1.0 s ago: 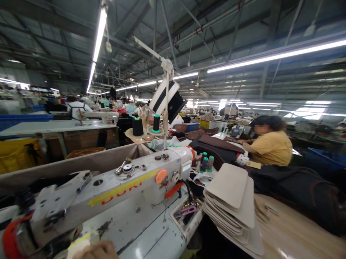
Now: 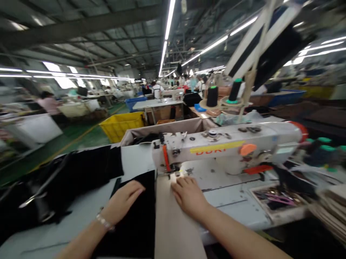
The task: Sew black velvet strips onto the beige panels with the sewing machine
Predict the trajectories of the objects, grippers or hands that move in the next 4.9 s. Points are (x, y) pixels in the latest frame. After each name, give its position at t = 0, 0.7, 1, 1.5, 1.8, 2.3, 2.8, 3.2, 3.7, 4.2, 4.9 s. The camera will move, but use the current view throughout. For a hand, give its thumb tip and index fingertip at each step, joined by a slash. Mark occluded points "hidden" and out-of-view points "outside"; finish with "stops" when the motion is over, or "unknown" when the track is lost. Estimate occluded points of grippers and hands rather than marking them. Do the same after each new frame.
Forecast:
beige panel with black stripe: (176, 227) (177, 227) (187, 232) (188, 231) (188, 230) (187, 233) (182, 209) (182, 211) (181, 213) (179, 206) (177, 190)
black velvet piece: hidden (64, 254) (152, 239) (157, 235) (157, 235) (154, 235) (151, 219) (150, 212) (150, 208) (149, 199) (150, 187)
right hand: (174, 194)/(172, 188) (175, 194)/(169, 185) (176, 193)/(170, 184) (174, 195)/(169, 183) (175, 194)/(168, 184) (176, 193)/(170, 184) (182, 216)/(173, 203) (180, 214)/(172, 201) (181, 215)/(172, 202) (186, 212)/(172, 201) (186, 213)/(173, 203)

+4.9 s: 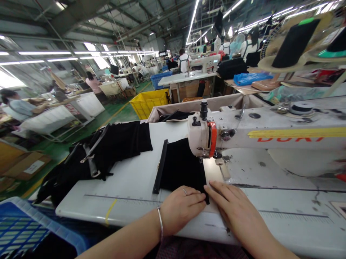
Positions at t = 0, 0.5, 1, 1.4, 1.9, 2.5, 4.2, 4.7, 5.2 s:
beige panel with black stripe: (213, 176) (211, 166) (208, 162) (204, 158) (185, 121) (192, 123) (187, 103) stops
black velvet piece: (181, 167) (180, 153) (177, 143) (176, 139) (176, 140) (174, 123) hidden hidden hidden
left hand: (202, 210)/(209, 206) (199, 188)/(205, 185) (197, 171)/(202, 170) (196, 164)/(200, 165) (195, 164)/(200, 166) (180, 149)/(185, 147) unknown
right hand: (222, 204)/(206, 188) (220, 196)/(205, 182) (210, 182)/(203, 172) (209, 176)/(203, 164) (210, 177)/(203, 167) (212, 176)/(208, 166) unknown

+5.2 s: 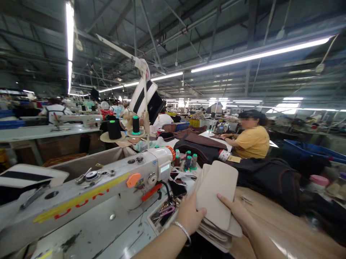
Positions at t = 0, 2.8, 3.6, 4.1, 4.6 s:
stack of beige panels: (216, 194) (110, 233) outside (105, 228) (92, 239)
left hand: (204, 211)/(199, 197) outside/(63, 212) outside unknown

